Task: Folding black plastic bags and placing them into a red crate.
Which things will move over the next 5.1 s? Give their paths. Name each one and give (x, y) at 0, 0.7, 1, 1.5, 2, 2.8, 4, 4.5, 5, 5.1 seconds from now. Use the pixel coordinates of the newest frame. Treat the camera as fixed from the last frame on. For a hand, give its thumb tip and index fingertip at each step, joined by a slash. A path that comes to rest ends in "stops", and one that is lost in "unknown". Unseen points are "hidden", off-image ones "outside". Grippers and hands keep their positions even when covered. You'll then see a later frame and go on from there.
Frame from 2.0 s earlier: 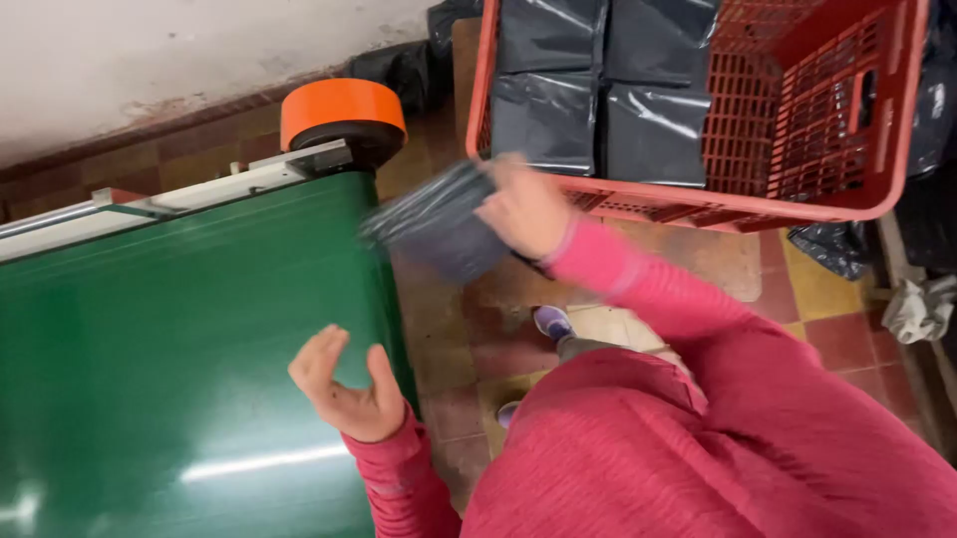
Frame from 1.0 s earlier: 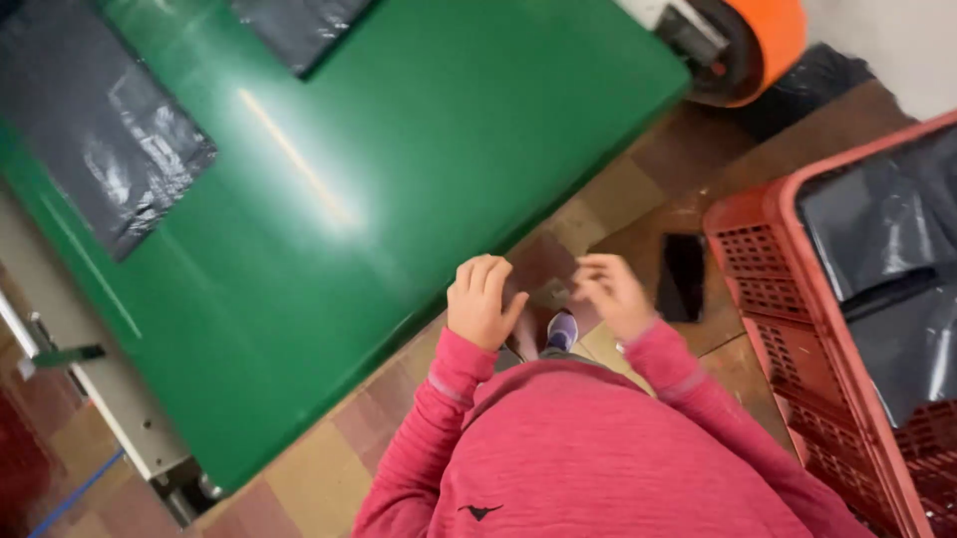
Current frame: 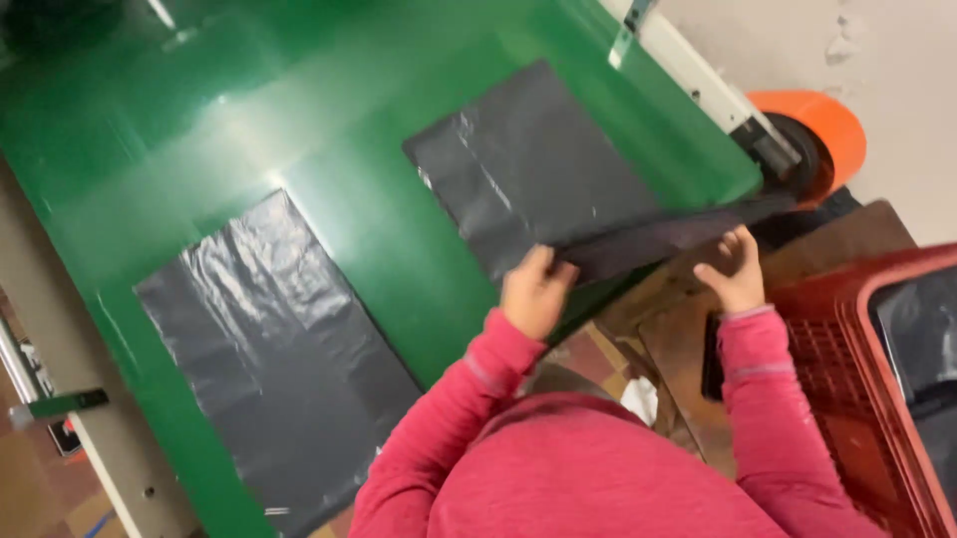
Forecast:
black plastic bag: (546, 179) (442, 45) (467, 44) (493, 119) (528, 168) (537, 238) (579, 225) stops
black plastic bag: (277, 359) (277, 359) (277, 359) (277, 359) (277, 359) (277, 359) (332, 385) (335, 300) (329, 292) (332, 286)
left hand: (569, 268)/(552, 266) (383, 120)/(357, 116) (529, 168)/(513, 131) (392, 187)/(444, 168) (481, 271)/(478, 257) (512, 222)/(490, 229) (333, 459)/(327, 447) (250, 303)/(259, 302) (304, 302)/(278, 285) (322, 294)/(310, 276)
right hand: (697, 265)/(735, 224) (556, 109)/(573, 67) (504, 67)/(495, 19) (569, 148)/(564, 144) (564, 228)/(552, 210) (586, 259)/(595, 259) (482, 396)/(482, 378) (423, 218)/(414, 238) (384, 228)/(383, 204) (382, 229)/(379, 209)

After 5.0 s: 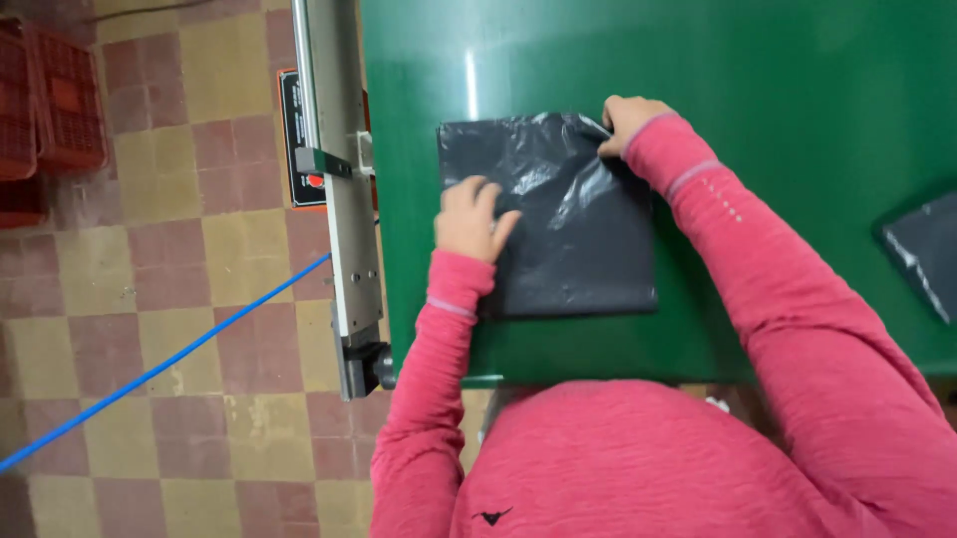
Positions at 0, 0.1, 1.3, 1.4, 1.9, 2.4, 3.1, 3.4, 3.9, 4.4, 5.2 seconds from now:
black plastic bag: (926, 254) (926, 254) (926, 254) (926, 254) (926, 254) outside outside outside outside hidden hidden
black plastic bag: (549, 217) (550, 209) (617, 256) (624, 240) (722, 322) (912, 226) (820, 237) outside outside hidden hidden
left hand: (505, 215)/(487, 189) (527, 211)/(514, 185) (565, 218)/(576, 254) (564, 201)/(577, 229) (723, 326)/(718, 317) (924, 196)/(891, 185) outside outside (848, 349)/(855, 334) (925, 427)/(943, 415) (806, 403)/(851, 365)
right hand: (602, 147)/(609, 116) (598, 147)/(601, 120) (618, 313)/(612, 306) (651, 286)/(642, 275) (758, 337)/(774, 328) outside outside outside outside outside (829, 375)/(829, 359)

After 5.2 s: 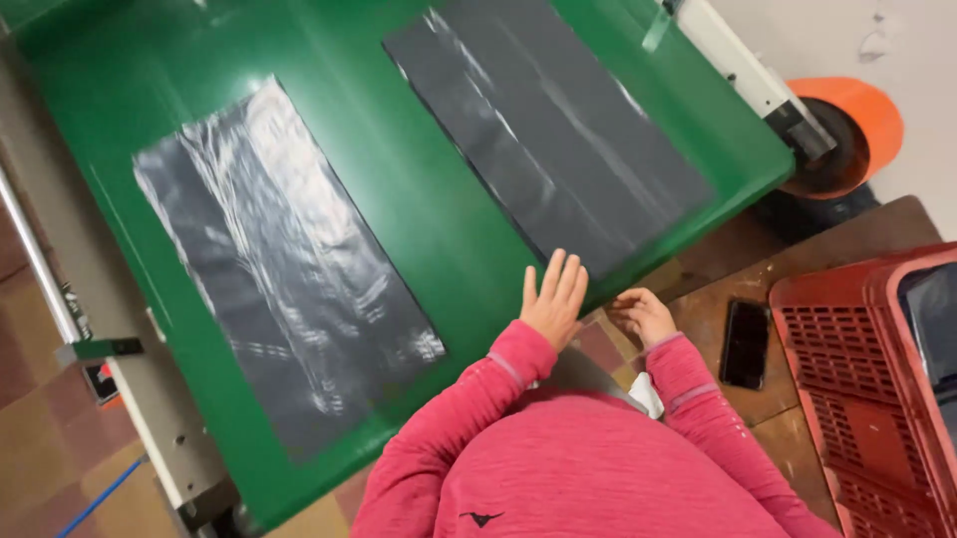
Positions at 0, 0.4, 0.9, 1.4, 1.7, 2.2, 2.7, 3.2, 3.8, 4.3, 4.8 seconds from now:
black plastic bag: (546, 127) (568, 137) (527, 94) (541, 72) (546, 91) (594, 97) (583, 143) (591, 162) (620, 160) stops
black plastic bag: (287, 266) (287, 266) (287, 266) (287, 266) (287, 266) (287, 266) (287, 266) (287, 266) (287, 266) (400, 302) (331, 259)
left hand: (578, 322)/(579, 268) (617, 241)/(616, 229) (439, 91)/(430, 93) (572, 107)/(560, 76) (500, 101)/(530, 88) (530, 162)/(504, 140) (569, 197)/(560, 200) (558, 143)/(536, 154) (483, 371)/(480, 377) (377, 373)/(382, 373) (296, 321)/(320, 320)
right hand: (630, 311)/(623, 297) (740, 225)/(747, 198) (616, 102)/(633, 80) (559, 30)/outside (572, 24)/(565, 7) (651, 114)/(645, 106) (576, 226)/(562, 208) (617, 170)/(600, 170) (569, 342)/(563, 341) (525, 328)/(527, 332) (502, 232)/(490, 243)

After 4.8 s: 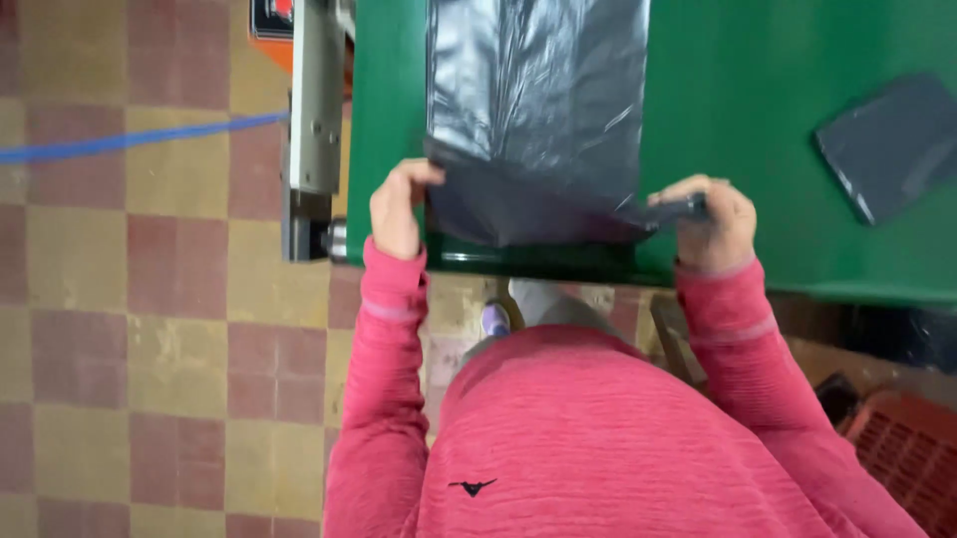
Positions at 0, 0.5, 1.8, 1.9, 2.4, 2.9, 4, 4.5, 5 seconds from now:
black plastic bag: (890, 146) (890, 146) (890, 146) (890, 146) (890, 146) (890, 146) outside outside outside
black plastic bag: (538, 142) (514, 159) (546, 169) (557, 175) (555, 180) (804, 173) (778, 140) outside outside
left hand: (409, 172)/(434, 180) (428, 100)/(419, 86) (494, 252)/(490, 245) (511, 210)/(517, 207) (556, 165)/(537, 153) (863, 150)/(858, 137) outside unknown
right hand: (716, 186)/(685, 188) (605, 73)/(627, 25) (501, 262)/(490, 228) (527, 264)/(512, 242) (595, 217)/(591, 218) (921, 226)/outside outside outside outside

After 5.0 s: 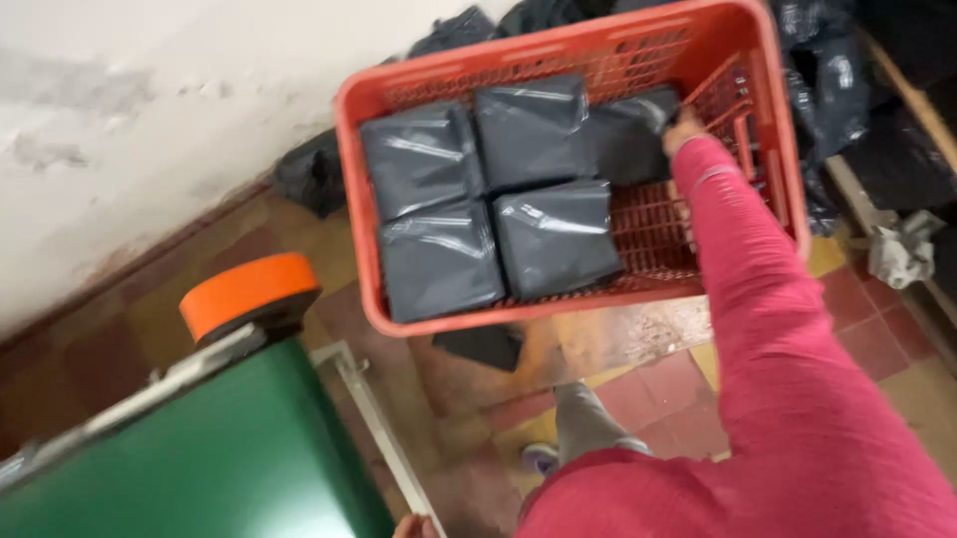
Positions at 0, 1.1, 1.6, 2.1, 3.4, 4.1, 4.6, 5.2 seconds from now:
black plastic bag: hidden (328, 496) (278, 488) (273, 485) (330, 487) (391, 462) (306, 434) (306, 434)
left hand: (422, 517)/(405, 516) outside outside outside outside (358, 511)/(354, 514) outside outside
right hand: (670, 124)/(683, 96) (499, 410)/(474, 393) (351, 403)/(321, 377) (298, 411)/(265, 384) (402, 532)/outside (415, 440)/(405, 445) (502, 489)/(498, 483) (442, 534)/(446, 515)

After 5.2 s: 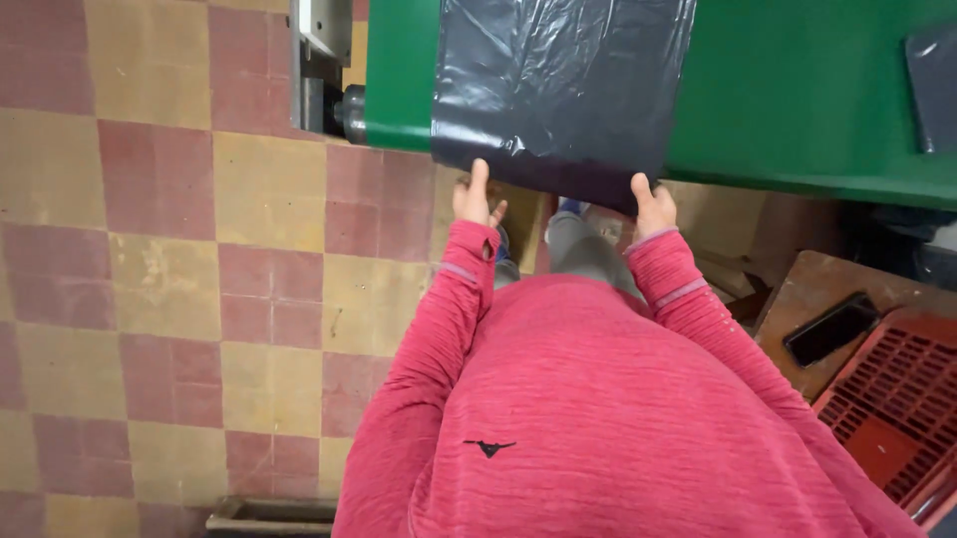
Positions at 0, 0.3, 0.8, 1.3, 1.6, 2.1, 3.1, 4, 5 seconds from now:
black plastic bag: (933, 87) (933, 87) (933, 87) (933, 87) (933, 87) (933, 87) (933, 87) (933, 87) outside
black plastic bag: (556, 90) (553, 93) (563, 94) outside outside outside (627, 0) (932, 95) (890, 193)
left hand: (475, 165)/(475, 173) (462, 154)/(464, 155) (454, 152)/(462, 148) outside outside outside (564, 52)/(561, 48) (903, 51)/(888, 33) outside
right hand: (640, 175)/(634, 172) (639, 170)/(644, 176) (634, 180)/(658, 165) outside/(728, 1) outside outside (578, 89)/(563, 51) (923, 126)/outside outside

